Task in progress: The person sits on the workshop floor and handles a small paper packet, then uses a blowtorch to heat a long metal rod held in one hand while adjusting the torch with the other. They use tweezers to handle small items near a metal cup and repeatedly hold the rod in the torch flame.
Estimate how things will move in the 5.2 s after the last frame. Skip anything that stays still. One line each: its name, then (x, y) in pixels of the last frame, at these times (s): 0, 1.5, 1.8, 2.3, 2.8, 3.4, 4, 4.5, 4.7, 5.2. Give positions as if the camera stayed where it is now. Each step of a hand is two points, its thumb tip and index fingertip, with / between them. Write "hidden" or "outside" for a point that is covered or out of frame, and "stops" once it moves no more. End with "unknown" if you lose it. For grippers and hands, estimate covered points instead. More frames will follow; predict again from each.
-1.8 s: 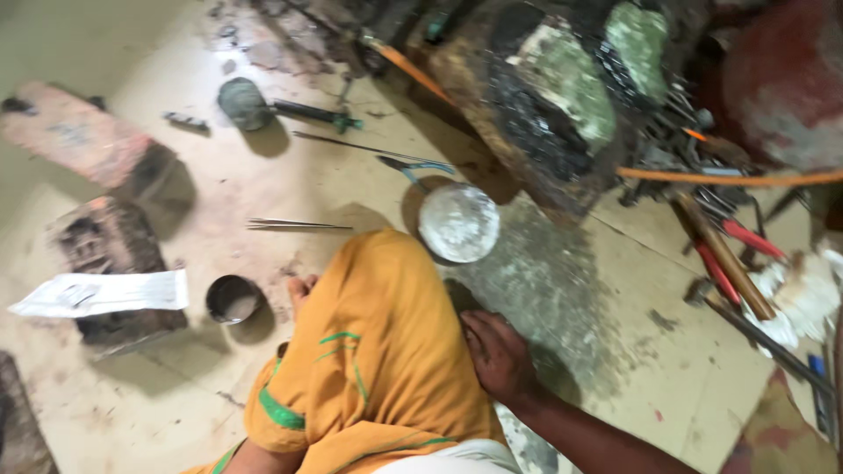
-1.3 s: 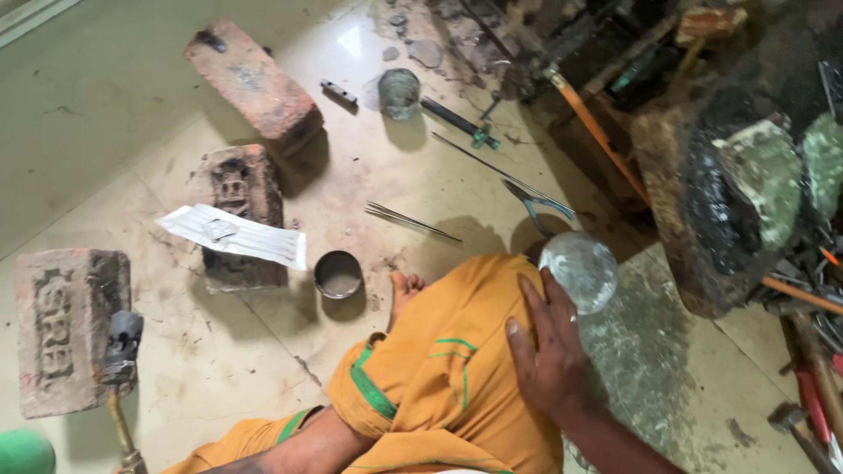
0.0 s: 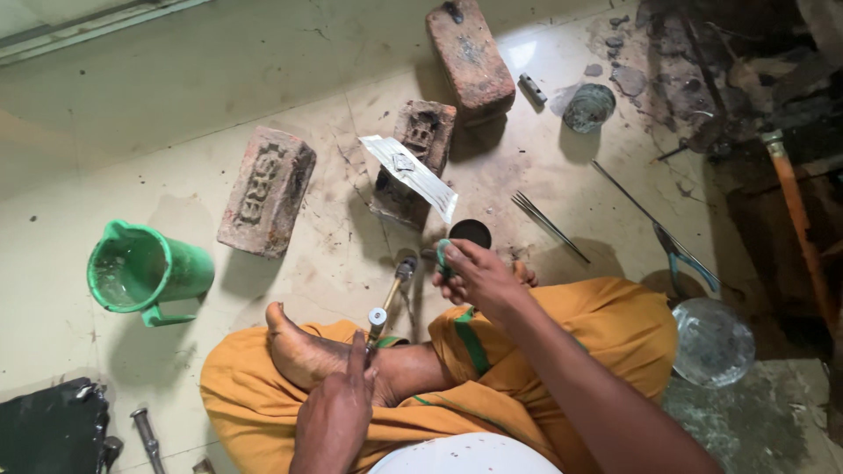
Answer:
brass blowtorch: (386, 304) hidden (357, 299) (384, 304) (370, 286) (391, 255) (387, 267) (385, 267) (384, 268) (378, 270)
black and green gas lighter: (444, 259) (407, 288) (368, 275) stops
steel tweezers: (549, 226) (549, 226) (549, 226) (535, 222) (431, 296) (427, 287) (422, 275) stops
right hand: (450, 247)/(436, 251) (413, 354)/(400, 334) (511, 269)/(501, 255) (536, 216)/(540, 212) (457, 308)/(444, 296) (355, 287)/(371, 285) (368, 297)/(366, 285) (365, 303)/(361, 286) (365, 306)/(359, 284) (343, 315)/(340, 277)

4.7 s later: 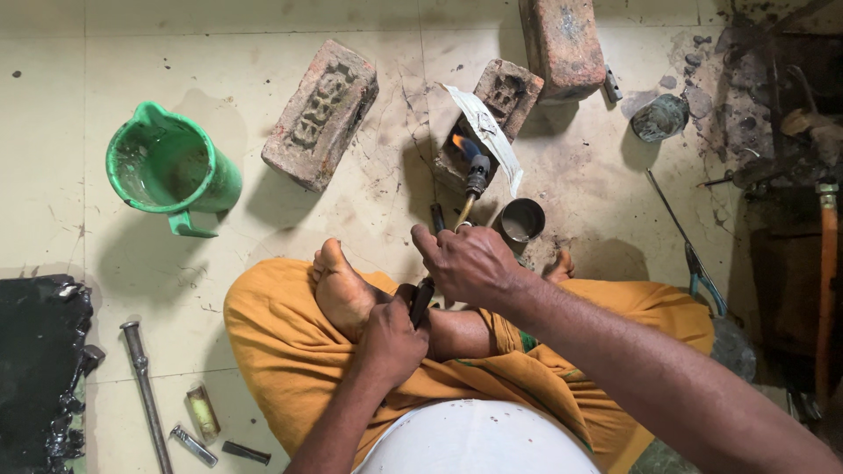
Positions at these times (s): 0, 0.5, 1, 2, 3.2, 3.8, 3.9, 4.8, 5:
brass blowtorch: (458, 226) (456, 228) (449, 240) (448, 245) (454, 231) (453, 232) (453, 233) (444, 242) (437, 244)
steel tweezers: (522, 259) (522, 259) (522, 259) (522, 259) (522, 259) (522, 259) (522, 259) (522, 259) (475, 218)
right hand: (434, 261)/(432, 237) (417, 266)/(421, 226) (479, 272)/(502, 225) (530, 271)/(539, 253) (427, 263)/(436, 248) (425, 265)/(435, 244) (424, 266)/(434, 245) (505, 270)/(498, 259) (478, 250)/(481, 230)

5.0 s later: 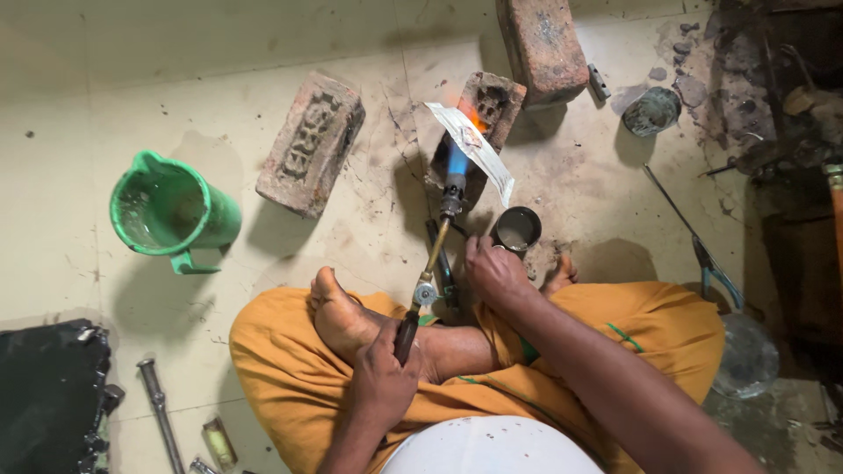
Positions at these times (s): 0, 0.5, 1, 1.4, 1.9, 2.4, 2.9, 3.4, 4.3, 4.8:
steel tweezers: (465, 233) (523, 227) (541, 236) (540, 233) (564, 204) (496, 150) (494, 153) (499, 154) (495, 157) (495, 160)
right hand: (477, 262)/(478, 241) (532, 252)/(529, 237) (567, 250)/(562, 252) (564, 246)/(560, 245) (586, 222)/(584, 208) (525, 166)/(520, 158) (524, 171)/(521, 160) stops

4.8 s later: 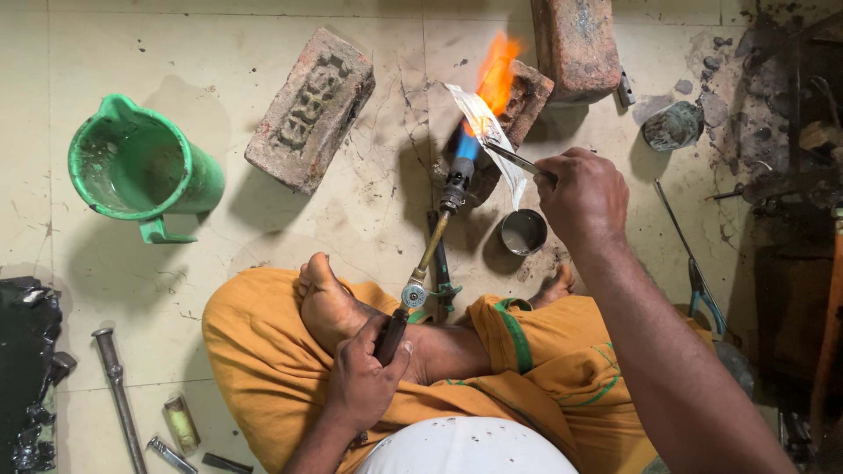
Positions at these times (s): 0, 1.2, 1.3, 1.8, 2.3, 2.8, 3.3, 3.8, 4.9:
steel tweezers: (523, 163) (548, 174) (547, 174) (528, 166) (531, 168) (531, 169) (534, 171) (536, 172) (577, 160)
right hand: (540, 179)/(537, 164) (565, 191)/(565, 177) (564, 192)/(563, 178) (546, 183)/(544, 169) (548, 185)/(548, 170) (548, 186)/(545, 172) (546, 183)/(546, 170) (549, 184)/(550, 170) (593, 188)/(598, 175)

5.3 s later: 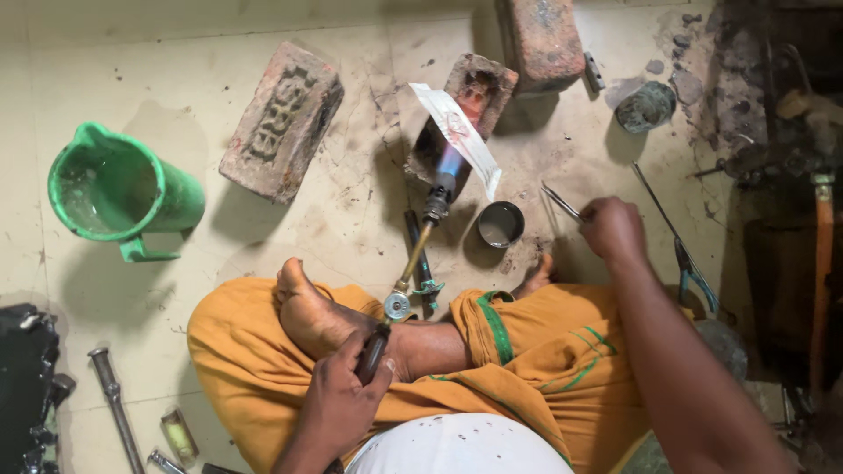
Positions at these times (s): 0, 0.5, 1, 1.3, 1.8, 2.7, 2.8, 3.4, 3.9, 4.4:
brass blowtorch: (408, 270) (385, 277) (411, 250) (409, 254) (404, 267) (402, 262) (403, 262) (400, 266) (398, 266) (400, 275)
long metal rod with looped end: (673, 230) (663, 185) (688, 228) (682, 213) (651, 165) (608, 183) (609, 183) (607, 180) (608, 183) (619, 186)
left hand: (386, 362)/(377, 343) (371, 376)/(355, 351) (396, 353)/(382, 334) (390, 363)/(379, 362) (386, 373)/(376, 365) (389, 371)/(379, 364) (388, 372)/(378, 365) (387, 373)/(376, 367) (386, 374)/(375, 369) (388, 382)/(377, 372)
right hand: (581, 219)/(579, 209) (643, 200)/(647, 197) (673, 227)/(681, 220) (672, 212)/(682, 205) (621, 163)/(619, 153) (583, 184)/(564, 173) (583, 183)/(563, 174) (578, 179)/(560, 171) (582, 183)/(563, 174) (590, 185)/(571, 176)

